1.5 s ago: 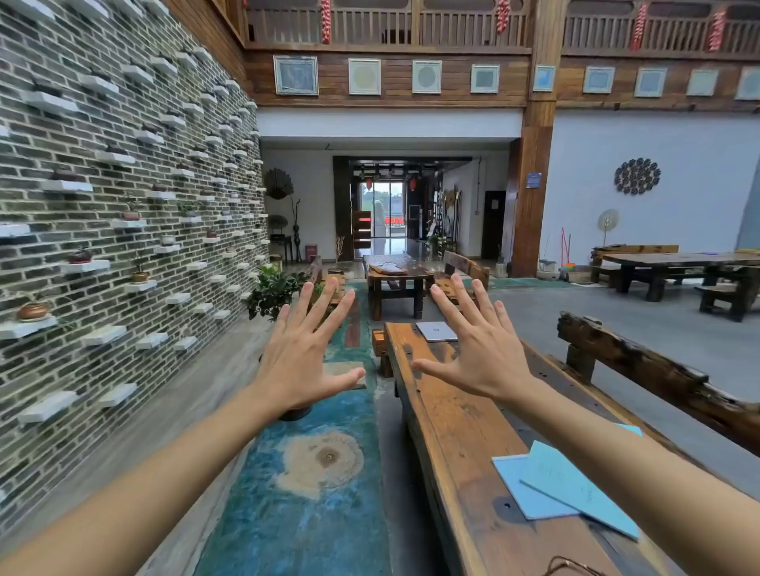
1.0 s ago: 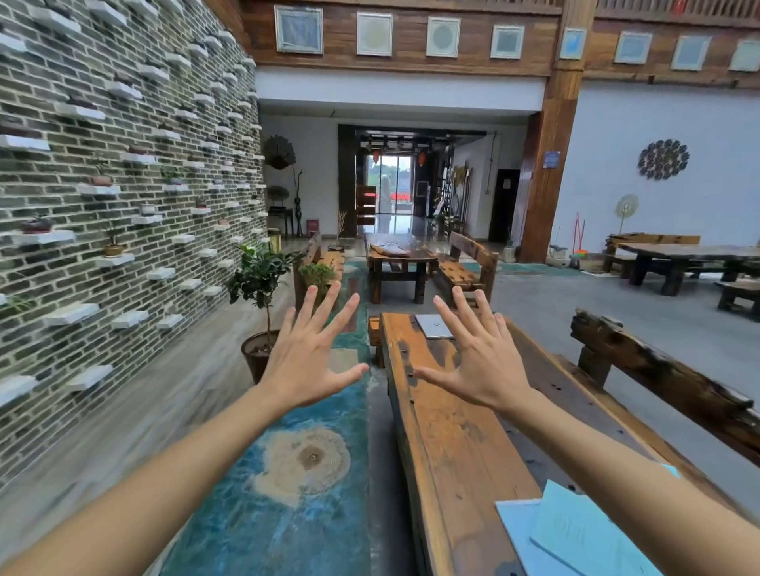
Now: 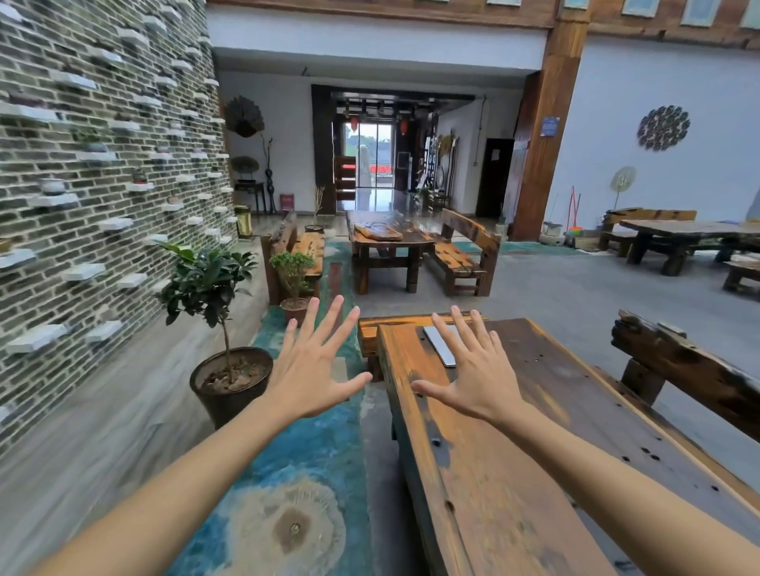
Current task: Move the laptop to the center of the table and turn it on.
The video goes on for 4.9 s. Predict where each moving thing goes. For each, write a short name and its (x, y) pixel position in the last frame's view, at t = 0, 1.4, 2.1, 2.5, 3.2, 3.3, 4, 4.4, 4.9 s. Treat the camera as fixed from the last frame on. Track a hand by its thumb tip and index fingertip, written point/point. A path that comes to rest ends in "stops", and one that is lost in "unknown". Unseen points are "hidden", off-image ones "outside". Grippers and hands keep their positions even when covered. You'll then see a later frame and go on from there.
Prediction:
silver HP laptop: (441, 346) (441, 346) (456, 342) (455, 355) (453, 363) (452, 361) (445, 356) (436, 381) (435, 440)
left hand: (369, 374)/(355, 307) (393, 306)/(395, 293) (441, 314)/(449, 308) (448, 324)/(455, 321) (441, 324)/(451, 325) (440, 322)/(451, 324) (435, 318)/(450, 318) (434, 337)/(450, 337) (436, 381)/(455, 382)
right hand: (412, 379)/(437, 310) (408, 317)/(432, 314) (455, 332)/(476, 340) (460, 341)/(479, 358) (462, 354)/(471, 362) (459, 353)/(470, 362) (440, 346)/(455, 356) (422, 370)/(437, 387) (414, 432)/(432, 455)

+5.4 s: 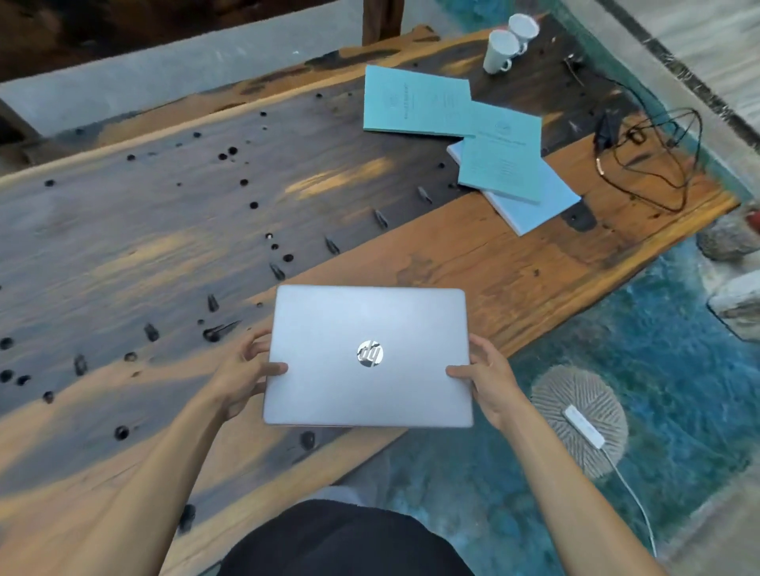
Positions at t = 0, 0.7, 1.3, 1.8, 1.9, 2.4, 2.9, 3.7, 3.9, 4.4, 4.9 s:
silver HP laptop: (369, 355) (383, 276) (390, 268) (391, 268) (392, 268) (391, 269) (392, 266) (391, 257) stops
left hand: (286, 369)/(281, 330) (328, 297)/(308, 277) (344, 289)/(326, 270) (345, 293)/(324, 274) (346, 293)/(326, 273) (342, 293)/(335, 274) (347, 289)/(327, 280) (376, 319)/(339, 317) (375, 326)/(341, 316) (402, 326)/(377, 311) (404, 327)/(383, 321)
right hand: (447, 375)/(461, 340) (446, 252)/(444, 233) (449, 236)/(442, 218) (449, 237)/(447, 220) (449, 237)/(447, 220) (451, 240)/(448, 225) (447, 236)/(446, 220) (423, 296)/(386, 267) (425, 294)/(390, 271) (432, 283)/(404, 274) (444, 270)/(408, 268)

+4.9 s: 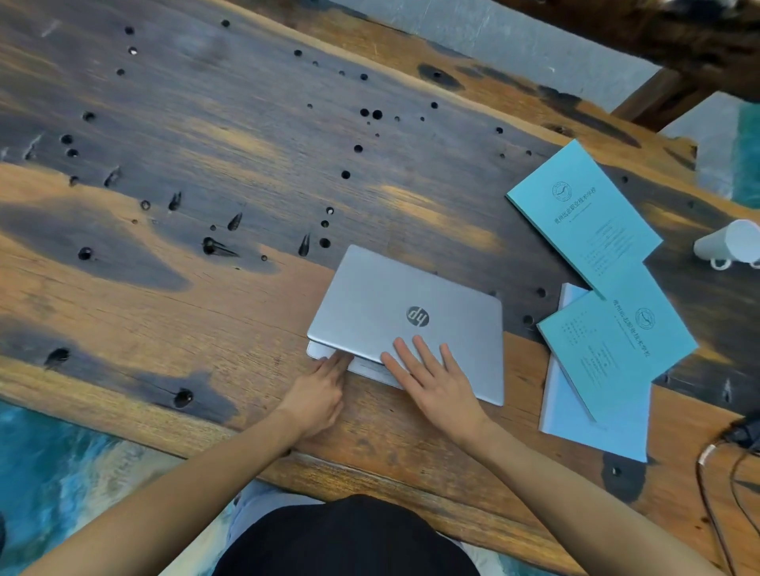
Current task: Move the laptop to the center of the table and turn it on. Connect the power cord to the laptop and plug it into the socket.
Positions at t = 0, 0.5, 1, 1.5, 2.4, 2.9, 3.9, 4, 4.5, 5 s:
silver HP laptop: (411, 323) (403, 322) (409, 298) (416, 286) stops
left hand: (345, 395)/(341, 368) (343, 396)/(342, 369) (364, 402)/(378, 362) (377, 390)/(386, 353) (371, 397)/(375, 354) (395, 381)/(400, 334) (490, 525)/(508, 466) (515, 547)/(533, 485) outside/(625, 555) (697, 537)/(689, 475)
right hand: (426, 389)/(394, 355) (471, 298)/(424, 282) (471, 239)/(462, 198) (456, 209)/(472, 168) (478, 223)/(494, 182) (515, 358)/(543, 321) outside outside outside outside

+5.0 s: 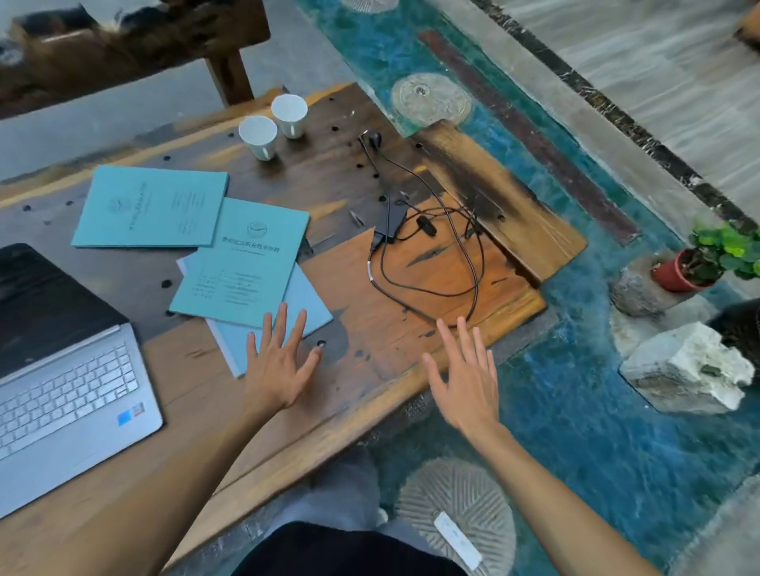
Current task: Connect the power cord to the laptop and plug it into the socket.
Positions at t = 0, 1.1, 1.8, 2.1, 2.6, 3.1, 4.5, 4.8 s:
black power cord with adapter: (391, 221) (391, 221) (392, 237) (391, 219) (393, 184) (396, 177) (328, 270) (339, 256)
left hand: (317, 347)/(301, 310) (355, 175)/(353, 178) (369, 163)/(372, 160) (366, 152)/(376, 149) (354, 109)/(364, 113) (179, 188)/(197, 193) outside/(28, 411) (45, 388)/(71, 367)
right hand: (429, 355)/(443, 320) (402, 148)/(405, 144) (369, 163)/(370, 159) (366, 143)/(362, 142) (375, 101)/(364, 122) (336, 67)/(330, 99) (77, 176)/(47, 185) (163, 320)/(147, 318)

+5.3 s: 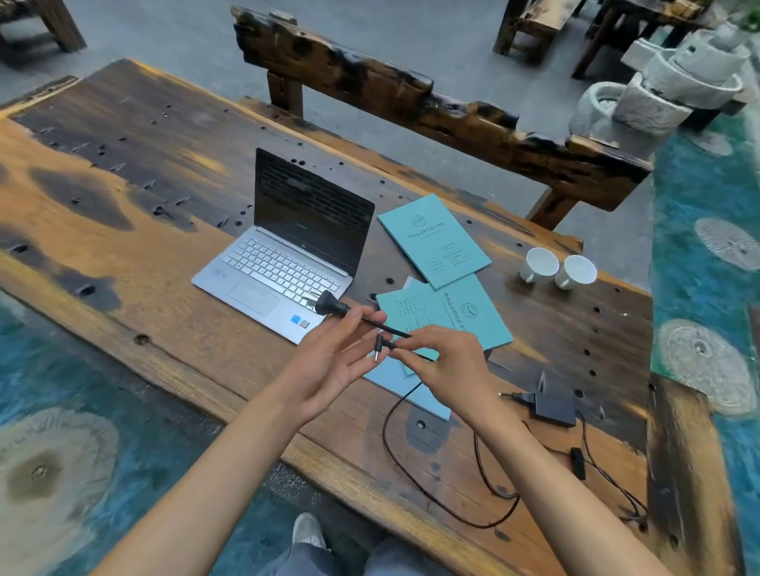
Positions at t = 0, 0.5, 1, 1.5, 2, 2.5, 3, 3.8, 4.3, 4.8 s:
black power cord with adapter: (553, 409) (555, 394) (517, 408) (591, 396) (593, 401) (566, 391) (542, 368) (515, 362) (516, 358) (512, 353)
left hand: (365, 309)/(380, 313) (361, 303)/(373, 308) (359, 307)/(370, 315) (288, 321)/(302, 335) (325, 302)/(336, 300) (335, 298)/(342, 297) (304, 286)/(298, 295) (333, 287)/(319, 290) stops
right hand: (392, 351)/(395, 344) (405, 317)/(388, 318) (412, 313)/(407, 310) (635, 127)/(630, 132) (559, 181)/(558, 181) (472, 245)/(473, 242) (380, 274)/(378, 276) (358, 296)/(354, 301) (359, 294)/(355, 296) (357, 303)/(359, 290)

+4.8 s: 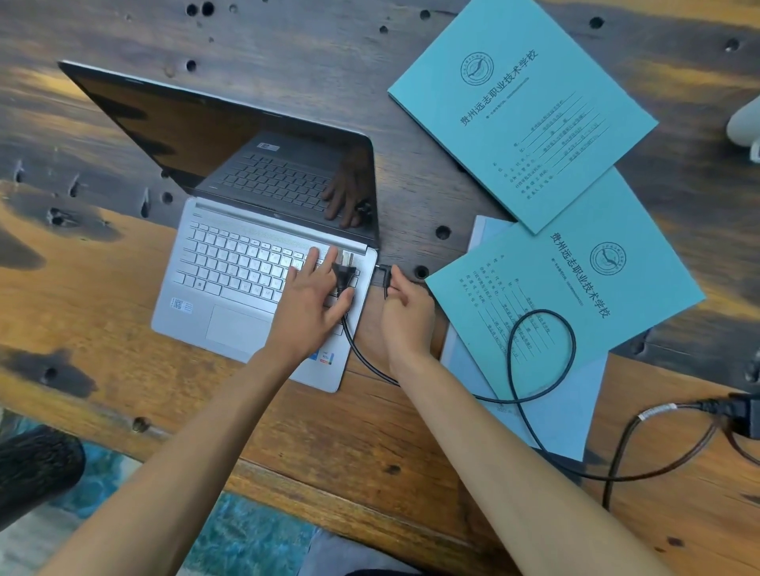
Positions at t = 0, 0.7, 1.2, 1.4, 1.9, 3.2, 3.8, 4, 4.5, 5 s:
black power cord with adapter: (745, 414) (755, 422) outside outside outside outside outside outside outside outside
left hand: (351, 289)/(333, 299) (353, 289)/(331, 307) (386, 329)/(398, 323) (476, 382)/(478, 338) outside outside outside outside outside outside
right hand: (396, 300)/(393, 269) (387, 306)/(390, 268) (369, 312)/(375, 307) (470, 333)/(465, 326) outside outside outside outside outside outside

